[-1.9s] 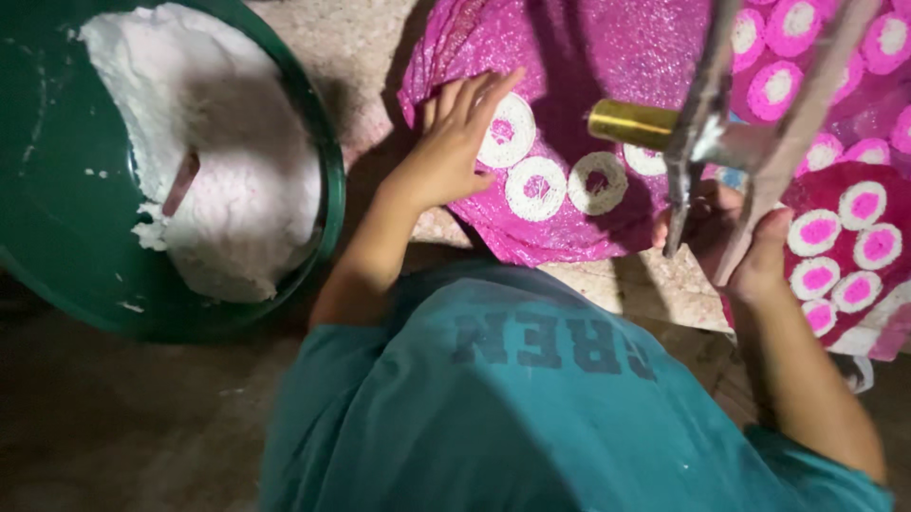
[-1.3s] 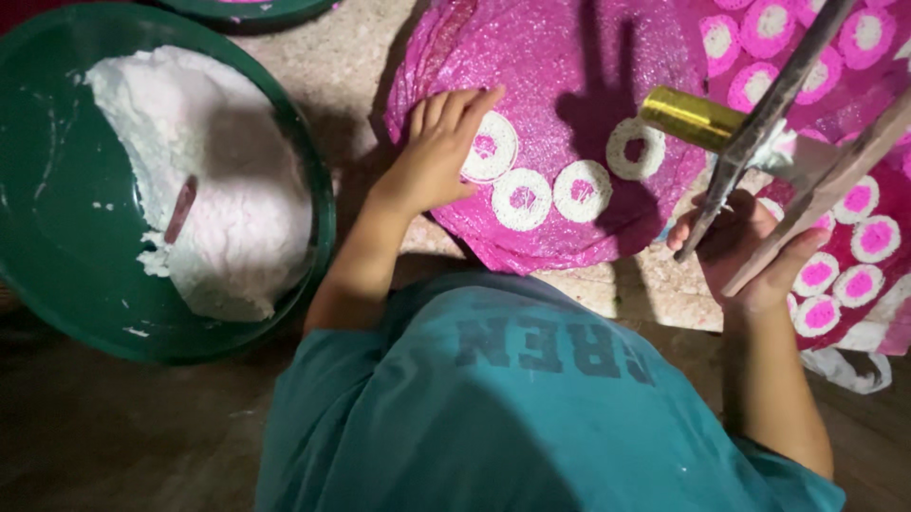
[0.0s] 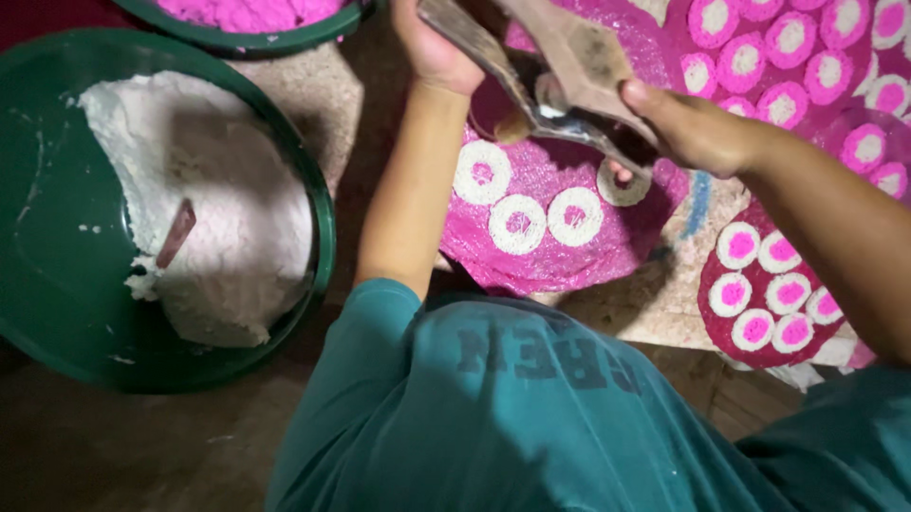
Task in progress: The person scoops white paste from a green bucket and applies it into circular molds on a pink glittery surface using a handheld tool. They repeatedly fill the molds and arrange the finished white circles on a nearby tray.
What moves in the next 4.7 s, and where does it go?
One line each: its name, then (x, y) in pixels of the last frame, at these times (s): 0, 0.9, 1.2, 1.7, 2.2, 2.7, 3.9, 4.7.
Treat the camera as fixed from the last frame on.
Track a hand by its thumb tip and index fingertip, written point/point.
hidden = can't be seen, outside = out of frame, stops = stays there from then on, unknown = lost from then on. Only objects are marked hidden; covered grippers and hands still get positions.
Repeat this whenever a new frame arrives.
wooden press with brass nozzle and white paste: (567, 78) (538, 49) (548, 76) (744, 119) (815, 174) (638, 154) (586, 133) (755, 179)
thin plastic ring mold: (505, 108) (505, 108) (505, 108) (490, 107) (552, 147) (592, 181) (592, 181) (563, 165)
right hand: (631, 92)/(599, 144) (581, 77)/(586, 113) (607, 99)/(613, 148) (795, 189)/(709, 180) (852, 259)/(768, 224) (700, 187)/(658, 224) (631, 160)/(637, 183) (803, 235)/(731, 239)

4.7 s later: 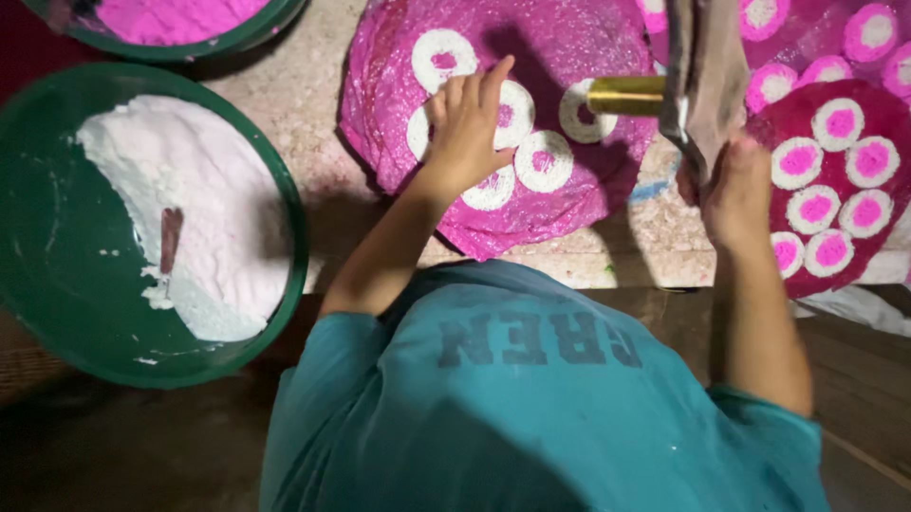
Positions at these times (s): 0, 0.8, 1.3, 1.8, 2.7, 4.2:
wooden press with brass nozzle and white paste: (700, 92) (643, 339) (528, 403) outside outside (93, 243)
thin plastic ring mold: (501, 114) (478, 11) stops
wooden-handled knife with white paste: (169, 252) (169, 252) (169, 252) (169, 252) (103, 214) (111, 227)
left hand: (511, 156)/(501, 58) (676, 366)/(670, 332) (406, 404)/(417, 381) (42, 315)/(74, 301) (15, 265)/outside (112, 239)/(18, 205)
right hand: (752, 141)/(691, 163) (716, 329)/(736, 256) (622, 375)/(613, 322) unknown

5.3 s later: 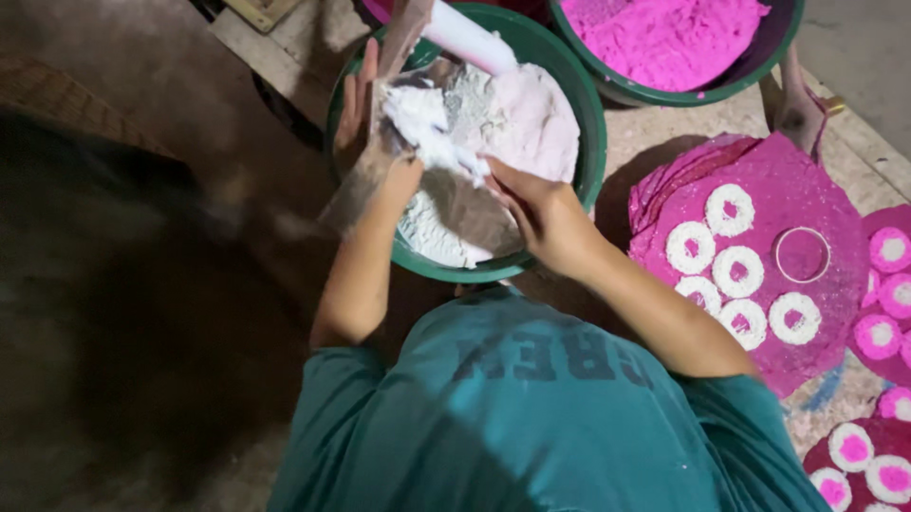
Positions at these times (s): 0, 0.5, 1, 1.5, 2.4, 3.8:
wooden press with brass nozzle and white paste: (406, 114) (396, 84) (596, 175) (706, 311) (836, 421) (817, 371)
thin plastic ring mold: (803, 255) (803, 255) (803, 255) (803, 255) (803, 255) (716, 239)
wooden-handled knife with white paste: (484, 174) (489, 167) (470, 155) stops
stack of round glittery pink mats: (747, 260) (747, 260) (747, 260) (747, 260) (688, 275) (753, 271)
left hand: (432, 106)/(394, 61) (412, 86)/(344, 23) (562, 222)/(583, 221) (661, 318)/(685, 290) (674, 172)/(671, 171) (681, 273)/(711, 195)
right hand: (508, 197)/(488, 157) (513, 190)/(497, 153) (744, 157)/(677, 86) (742, 369)/(825, 317) (772, 470)/(778, 419) (746, 420)/(778, 386)

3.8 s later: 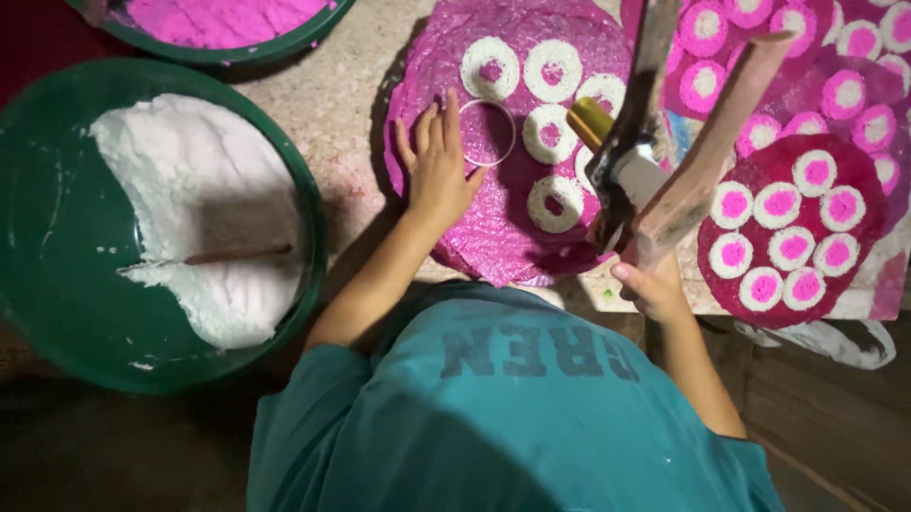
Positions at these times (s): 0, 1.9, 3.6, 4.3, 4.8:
wooden press with brass nozzle and white paste: (643, 178) (485, 90) (546, 197) (514, 159) (504, 186)
thin plastic ring mold: (483, 132) (485, 209) stops
left hand: (489, 175)/(446, 94) outside/(397, 12) (395, 98)/(443, 120) unknown
right hand: (618, 271)/(629, 208) (541, 125)/(548, 158) (593, 188)/(591, 234) (548, 165)/(572, 178) (554, 179)/(576, 213)

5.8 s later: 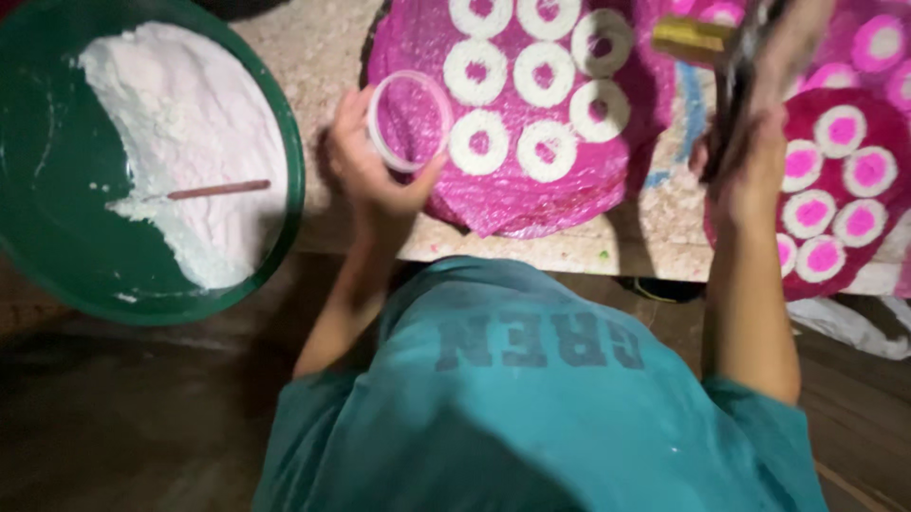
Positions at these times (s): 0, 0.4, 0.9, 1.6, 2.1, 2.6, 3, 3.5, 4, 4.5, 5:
wooden press with brass nozzle and white paste: (752, 64) outside outside (379, 69) (261, 168) stops
wooden press with brass nozzle and pink paste: hidden outside outside outside outside outside (475, 199) (423, 368) (176, 176) (174, 139) (146, 163)
thin plastic ring mold: (408, 121) (458, 228) (451, 238) (426, 223) (436, 228) stops
wooden-handled knife with pink paste: hidden outside outside outside outside hidden hidden hidden hidden outside (270, 9)
left hand: (443, 162)/(369, 105) (479, 249)/(427, 200) (474, 256)/(428, 208) (448, 217)/(408, 182) (452, 201)/(422, 174) (437, 143)/(416, 112) (503, 234)/(521, 226) outside/(346, 461) (200, 271)/(224, 259) (202, 207)/(216, 199) (172, 225)/(187, 215)
right hand: (777, 103)/(725, 109) outside (641, 1)/outside (426, 57)/(390, 40) outside outside (526, 225)/(538, 179) (491, 372)/(503, 323) outside outside (289, 32)/(283, 48)

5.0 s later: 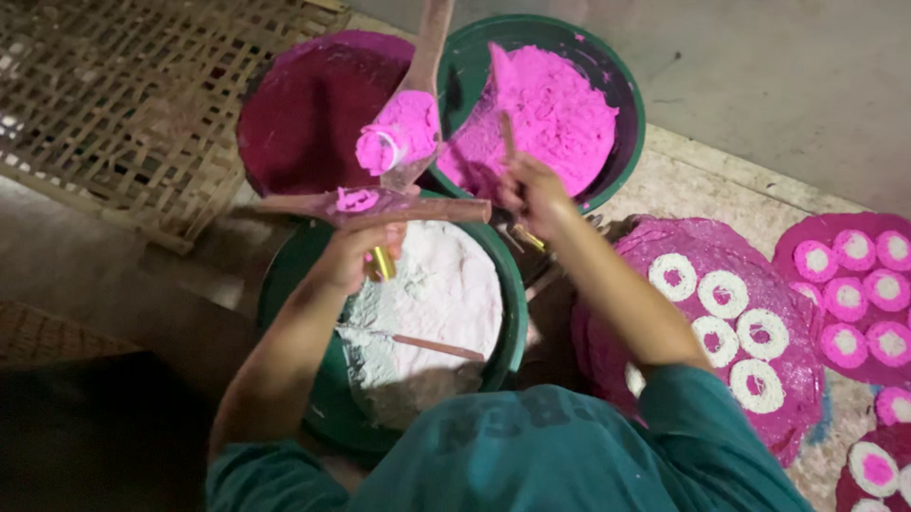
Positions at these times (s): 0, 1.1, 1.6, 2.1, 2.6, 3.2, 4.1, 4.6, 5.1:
wooden press with brass nozzle and pink paste: (377, 192) (391, 132) (455, 163) (425, 139) (427, 139) (426, 182) (391, 136) (422, 135) (433, 162)
wooden-handled knife with pink paste: (508, 139) (538, 143) (567, 165) (502, 186) (510, 201) (602, 184) (528, 188) (512, 193) (526, 179)
left hand: (390, 231)/(398, 230) (403, 163)/(407, 160) (467, 180)/(469, 162) (450, 146)/(415, 99) (458, 149)/(419, 81) (455, 190)/(458, 155) (426, 141)/(419, 130) (454, 146)/(444, 116) (446, 175)/(447, 143)
right hand: (513, 155)/(504, 162) (558, 164)/(535, 131) (520, 178)/(508, 162) (523, 218)/(497, 169) (531, 225)/(520, 190) (595, 200)/(560, 174) (561, 224)/(531, 182) (537, 217)/(522, 183) (533, 197)/(497, 161)

